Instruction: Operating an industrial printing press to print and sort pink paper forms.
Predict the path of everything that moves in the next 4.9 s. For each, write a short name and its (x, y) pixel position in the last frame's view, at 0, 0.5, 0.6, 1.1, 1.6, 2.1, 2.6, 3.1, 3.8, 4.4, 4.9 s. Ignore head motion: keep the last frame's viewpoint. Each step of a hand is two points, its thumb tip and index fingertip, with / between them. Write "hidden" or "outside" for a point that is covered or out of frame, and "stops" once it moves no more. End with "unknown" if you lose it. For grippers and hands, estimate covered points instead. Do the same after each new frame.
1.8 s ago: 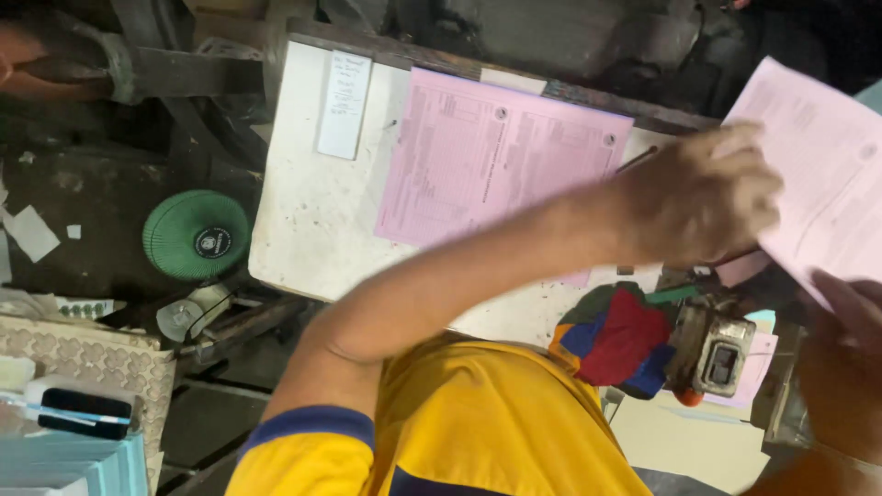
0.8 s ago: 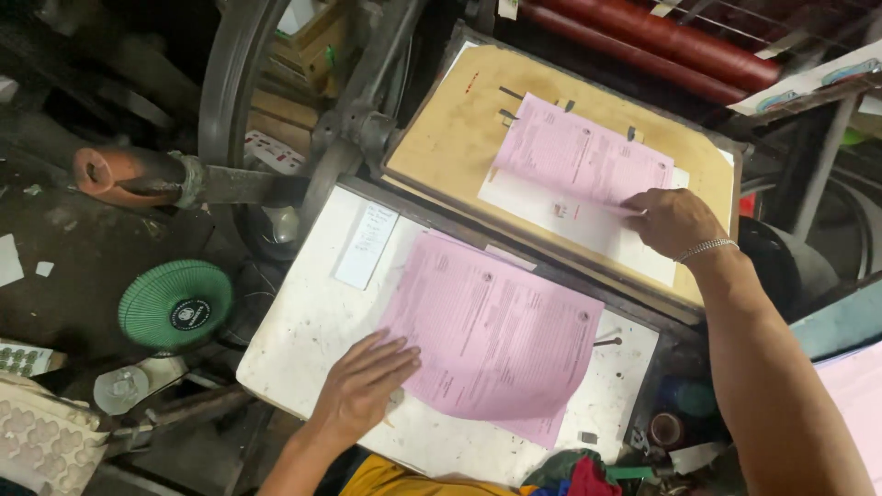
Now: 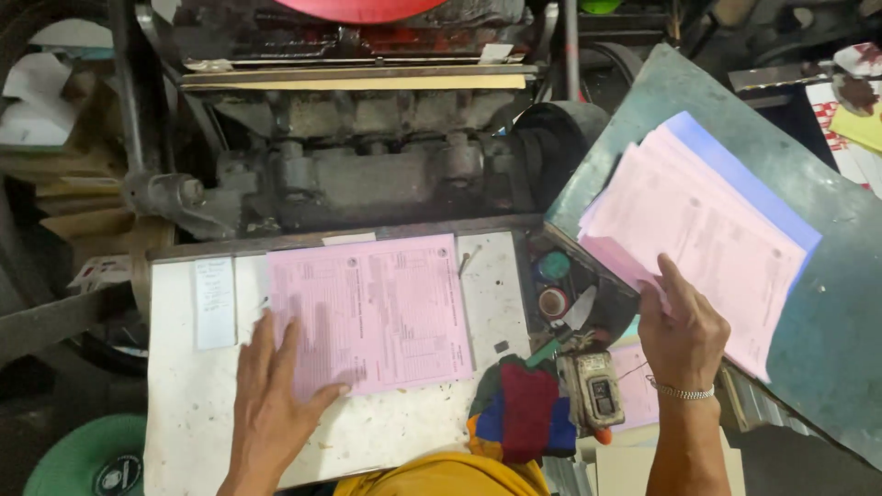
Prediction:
pink paper form: (344, 115) (347, 108) (348, 107) (332, 201) (358, 302) (358, 302) (358, 302) (358, 302) hidden hidden hidden
pink paper form: (696, 251) (614, 242) (612, 242) (393, 118) (361, 126) (367, 126) (372, 126) (378, 126) (355, 309) (389, 295) (389, 295)
pink paper form: hidden hidden hidden hidden hidden (653, 206) (597, 215) (491, 167) (323, 138) hidden hidden
left hand: (348, 389)/(297, 319) (504, 286)/(506, 276) (446, 252)/(447, 221) (314, 260)/(310, 236) (335, 395)/(274, 331) (350, 390)/(288, 338) (531, 326)/(537, 292) (386, 209)/(355, 143) (342, 401)/(285, 345) (344, 393)/(303, 320) (612, 286)/(638, 260)
right hand: (646, 281)/(656, 256) (668, 332)/(646, 306) (679, 321)/(658, 301) (455, 140)/(452, 135) (428, 174)/(418, 136) (634, 273)/(648, 256) (632, 293)/(621, 277) (588, 222)/(578, 210) (417, 182)/(402, 135) unknown

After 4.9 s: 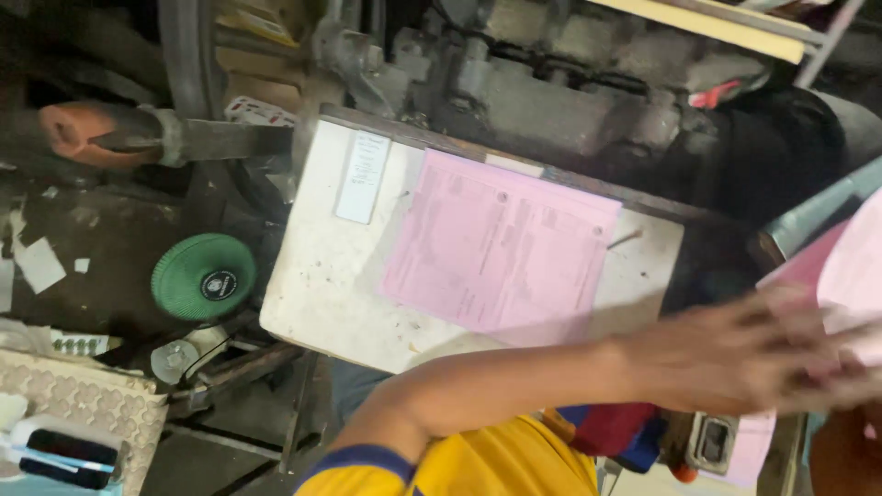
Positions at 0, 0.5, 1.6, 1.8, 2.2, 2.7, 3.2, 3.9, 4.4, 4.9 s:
pink paper form: hidden (552, 42) (467, 266) (467, 266) (467, 266) (467, 266) (467, 266) hidden hidden hidden
pink paper form: hidden (705, 136) hidden hidden hidden (551, 55) (428, 208) (474, 264) stops
pink paper form: hidden hidden hidden (822, 276) (802, 315) (706, 185) (547, 48) hidden hidden (537, 63)
pink paper form: hidden hidden hidden hidden hidden hidden hidden (829, 286) (774, 252) (727, 223)
left hand: (785, 374)/(848, 366) (537, 157)/(535, 80) (473, 343)/(479, 293) (519, 368)/(522, 322) (728, 383)/(731, 363) (548, 158)/(538, 81) (409, 282)/(418, 267) (429, 338)/(399, 258) (647, 346)/(679, 317) (544, 174)/(539, 94)

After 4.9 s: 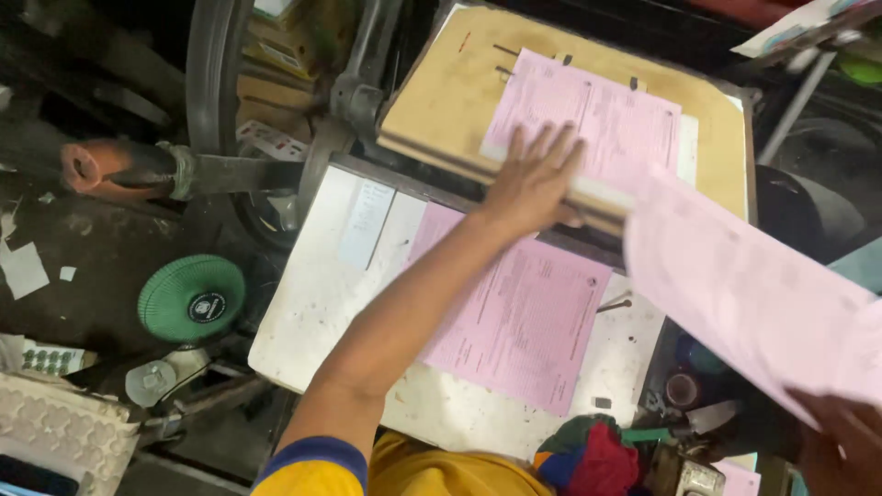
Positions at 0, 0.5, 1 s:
pink paper form: (586, 124) (504, 245) (509, 296)
pink paper form: (751, 296) (586, 113) (620, 99)
left hand: (579, 226)/(584, 152) (435, 279)/(448, 255) (441, 379)/(429, 290)
right hand: (808, 391)/(793, 367) (664, 162)/(661, 154) (692, 278)/(719, 234)

